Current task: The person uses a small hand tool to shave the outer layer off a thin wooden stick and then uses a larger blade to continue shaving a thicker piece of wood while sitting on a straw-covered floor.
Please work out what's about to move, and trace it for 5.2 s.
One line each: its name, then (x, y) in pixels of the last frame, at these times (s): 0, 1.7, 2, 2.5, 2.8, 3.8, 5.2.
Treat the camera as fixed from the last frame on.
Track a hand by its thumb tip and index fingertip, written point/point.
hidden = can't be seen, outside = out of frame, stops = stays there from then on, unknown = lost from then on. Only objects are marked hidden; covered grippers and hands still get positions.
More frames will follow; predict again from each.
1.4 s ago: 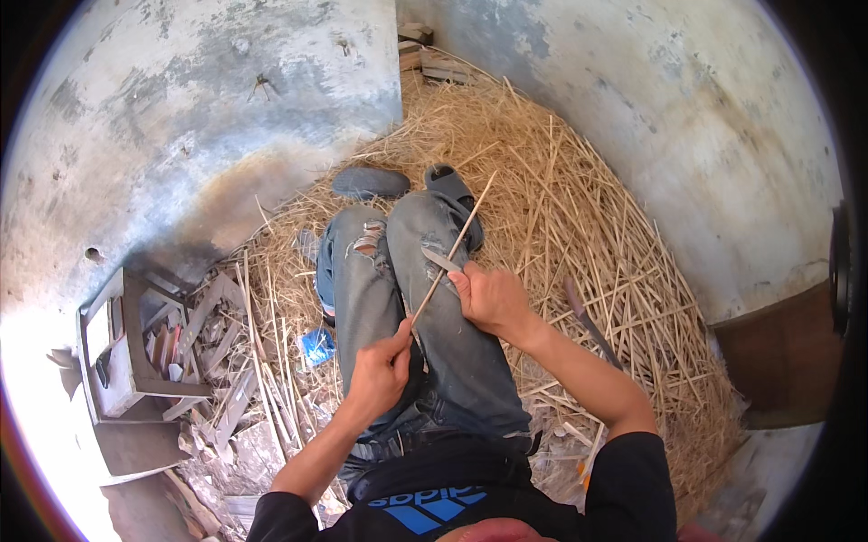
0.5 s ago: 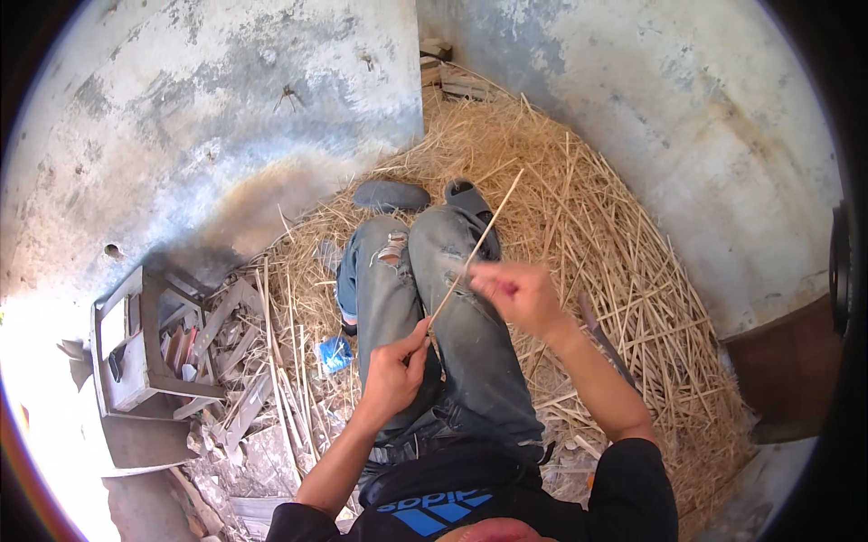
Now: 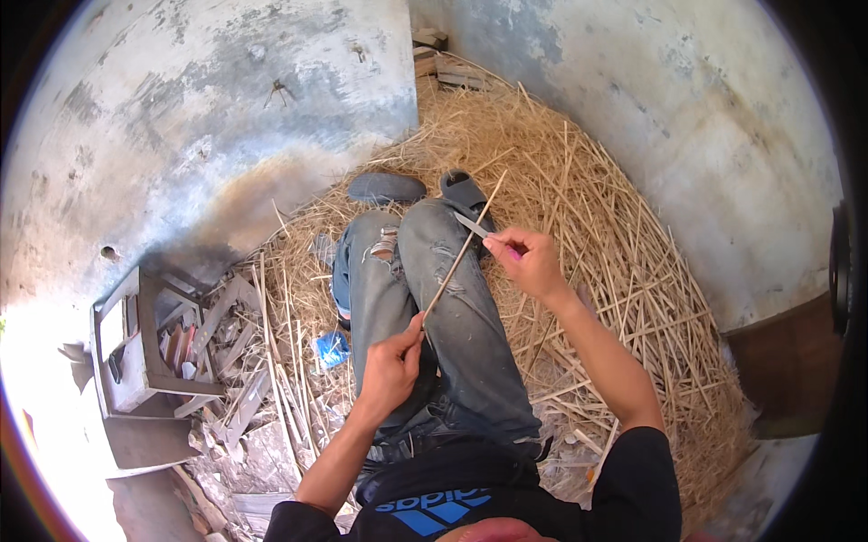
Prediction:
thin wooden stick: (454, 266) (401, 333) (412, 330) (477, 278) (486, 274) (494, 152) (463, 146)
small knife with pink handle: (488, 236) (539, 208) (532, 206) (663, 193) (688, 193) (473, 227) (441, 277)
left hand: (417, 338)/(418, 316) (401, 353)/(405, 328) (398, 358)/(401, 332) (295, 377)/(294, 371) (280, 368)/(278, 365) (424, 311)/(437, 296) (421, 288)/(437, 281)
right hand: (487, 246)/(490, 246) (515, 215)/(515, 221) (496, 218)/(502, 229) (658, 163)/(653, 170) (691, 161)/(683, 169) (460, 239)/(459, 252) (462, 277)/(435, 271)

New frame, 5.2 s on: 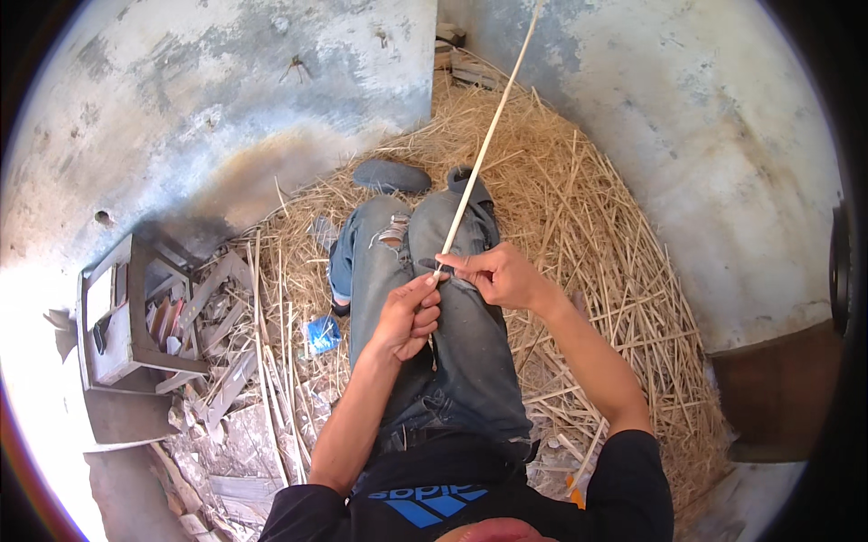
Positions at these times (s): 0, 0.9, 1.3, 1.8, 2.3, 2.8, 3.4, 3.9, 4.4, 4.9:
thin wooden stick: (488, 141) (477, 139) (494, 138) (561, 148) hidden hidden hidden hidden hidden hidden
small knife with pink handle: (452, 270) (465, 243) (495, 231) (563, 199) (709, 284) (677, 276) (611, 302) (594, 295) (563, 297) (564, 323)
long wide bamboo strip: (262, 346) (262, 346) (262, 346) (262, 346) (262, 346) (262, 346) (248, 353) (216, 332) (255, 256) (276, 206)
left hand: (430, 278)/(446, 273) (428, 286)/(442, 289) (468, 303)/(482, 298) (420, 332)/(428, 334) (274, 387)/(244, 370) (314, 407)/(283, 401) (289, 413)/(276, 407) (285, 393)/(279, 390) (277, 340)/(292, 345) (281, 330)/(288, 330)
right hand: (472, 272)/(446, 262) (467, 277)/(448, 252) (468, 247)/(470, 233) (532, 198)/(532, 182) (693, 280)/(708, 280) (665, 271)/(674, 267) (602, 303)/(612, 299) (587, 299)/(596, 292) (556, 303)/(562, 301) (567, 331)/(567, 321)

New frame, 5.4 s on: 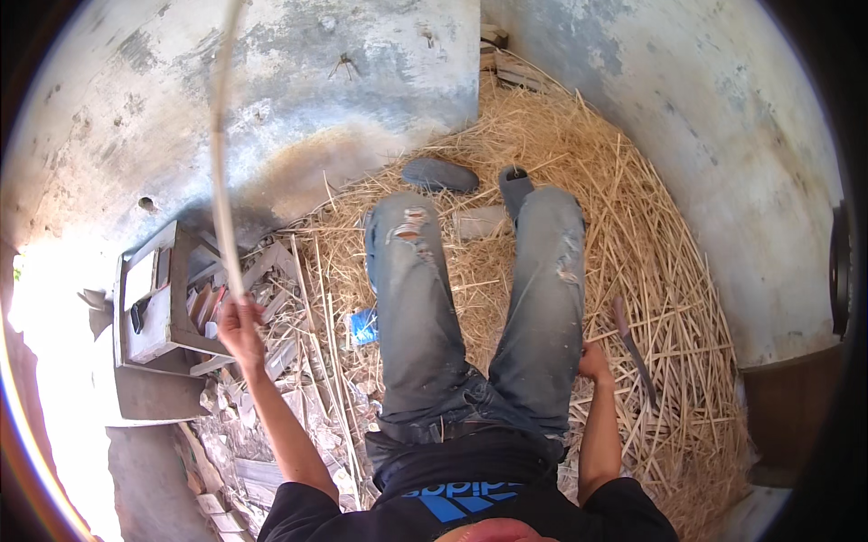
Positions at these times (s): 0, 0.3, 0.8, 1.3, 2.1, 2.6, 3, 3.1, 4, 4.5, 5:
long wide bamboo strip: (220, 156) (107, 251) (237, 75) (425, 96) (411, 69) (370, 52) (412, 51) (414, 48) (391, 53) (334, 56) (387, 71)
machete with wooden handle: (635, 352) (635, 352) (635, 352) (635, 352) (617, 316) (698, 266) (648, 162) (630, 176) (667, 127) (582, 152) (523, 222)
left hand: (243, 298)/(249, 296) (122, 252)/(125, 242) (310, 70)/(318, 67) (465, 155)/(466, 152) (450, 83)/(416, 59) outside outside outside outside unknown
right hand: (574, 359)/(574, 352) (587, 364)/(597, 354) (634, 381)/(652, 376) (614, 326)/(622, 321) (609, 323)/(614, 315) (722, 282)/(718, 269) (711, 263)/(693, 201) (677, 275)/(671, 205) (643, 190)/(636, 165) (602, 245)/(617, 218) (514, 295)/(527, 281)

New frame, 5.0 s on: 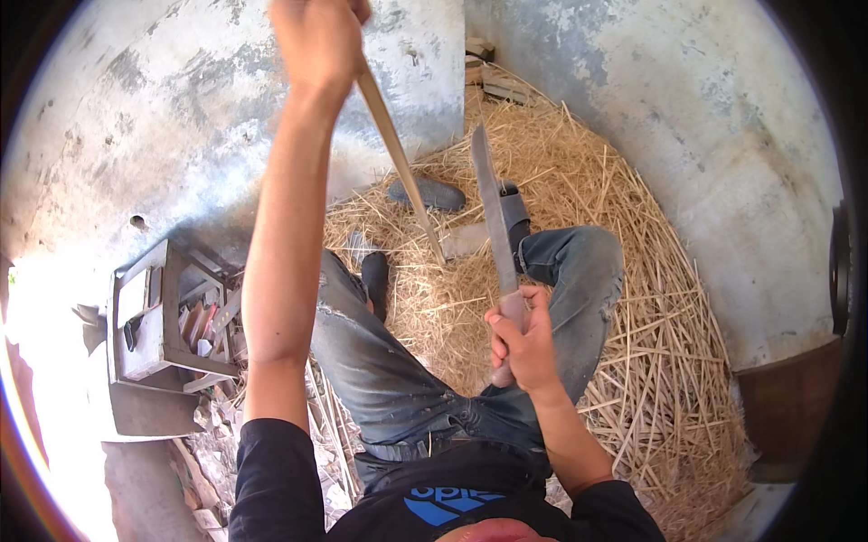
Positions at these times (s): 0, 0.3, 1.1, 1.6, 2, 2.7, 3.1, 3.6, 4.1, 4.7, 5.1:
long wide bamboo strip: (369, 92) (404, 114) (381, 126) (416, 99) (443, 107) (456, 101) (469, 91) (470, 110) (471, 110) (471, 108) (464, 106)
machete with wooden handle: (500, 251) (462, 280) (466, 247) (481, 252) (481, 243) (608, 127) (501, 259) (492, 214) (528, 203) (498, 233) (501, 232)
left hand: outside outside/(394, 8) outside/(379, 3) outside (417, 39)/(445, 85) (453, 46)/(454, 86) (464, 38)/(463, 79) (460, 78)/(466, 119) (467, 87)/(470, 126) (468, 92)/(470, 129) (456, 86)/(459, 124)
right hand: (496, 317)/(509, 302) (461, 326)/(464, 329) (466, 290)/(467, 299) (480, 286)/(480, 300) (480, 272)/(479, 288) (583, 165)/(569, 159) (499, 289)/(497, 300) (487, 246)/(487, 254) (523, 225)/(510, 229) (500, 271)/(506, 273) (510, 251)/(514, 255)

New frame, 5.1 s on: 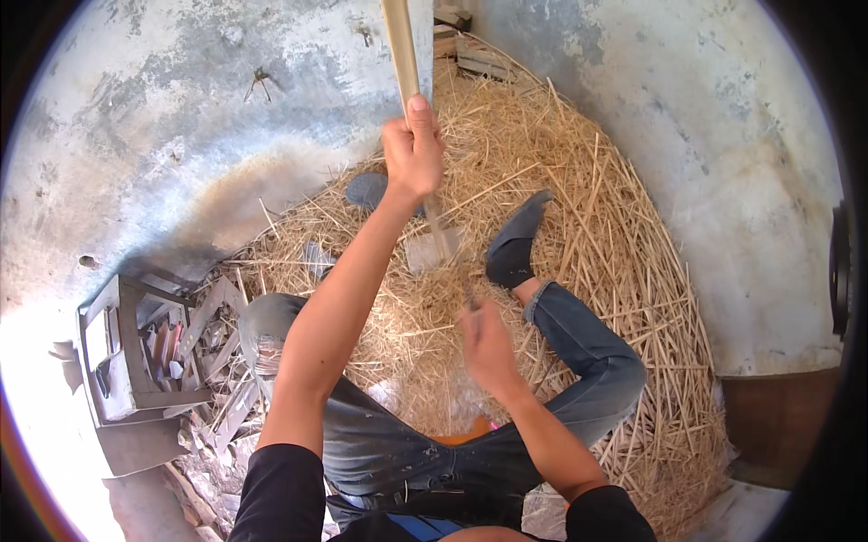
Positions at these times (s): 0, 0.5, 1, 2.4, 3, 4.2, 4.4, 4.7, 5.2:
long wide bamboo strip: (415, 119) (400, 122) (394, 121) (431, 124) (400, 123) (336, 130) (328, 121) (335, 120) (294, 112)
machete with wooden handle: (467, 287) (490, 233) (560, 211) (458, 317) (450, 304) (455, 332) stops
left hand: (401, 93)/(409, 143) (394, 90)/(403, 139) (388, 92)/(397, 141) (425, 89)/(428, 143) (394, 88)/(402, 138) (321, 97)/(345, 141) (311, 88)/(339, 128) (342, 92)/(359, 128) (271, 99)/(337, 110)
right hand: (479, 308)/(484, 308) (471, 292)/(471, 291) (494, 293)/(492, 284) (455, 337)/(461, 339) (445, 326)/(449, 328) (452, 359)/(463, 350) stops

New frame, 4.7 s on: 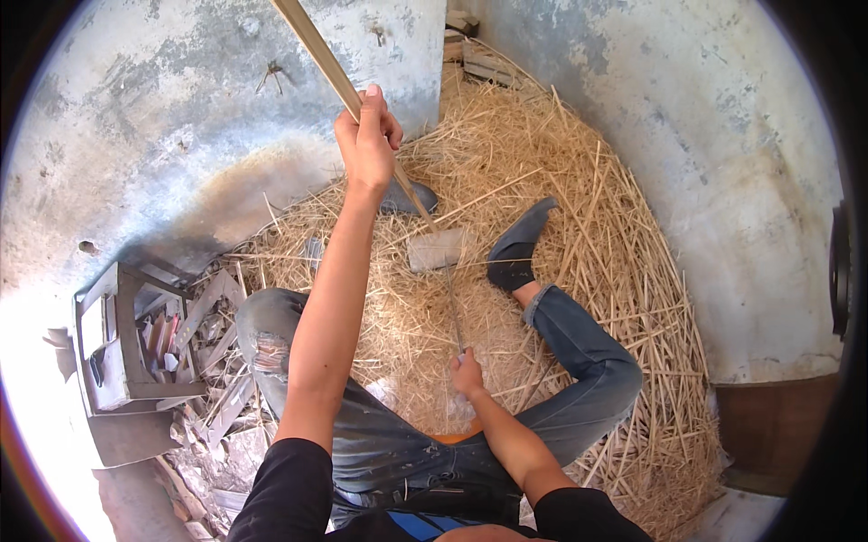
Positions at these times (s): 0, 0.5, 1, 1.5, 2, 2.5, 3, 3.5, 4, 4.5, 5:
long wide bamboo strip: (358, 111) (321, 99) (354, 97) (385, 103) (385, 105) (410, 108) (418, 110) (407, 111) (365, 114) (358, 116) (381, 116)
machete with wooden handle: (457, 328) (457, 328) (456, 328) (457, 330) (458, 331) (491, 258) (455, 254) (654, 224) (480, 216) (586, 139) (496, 229)
left hand: (367, 84)/(381, 121) (300, 83)/(364, 100) (312, 65)/(365, 88) (368, 49)/(397, 75) (387, 70)/(403, 89) (415, 61)/(426, 86) (412, 63)/(428, 108) (398, 65)/(413, 113) (356, 71)/(374, 111) (356, 69)/(376, 108) (369, 66)/(384, 108)

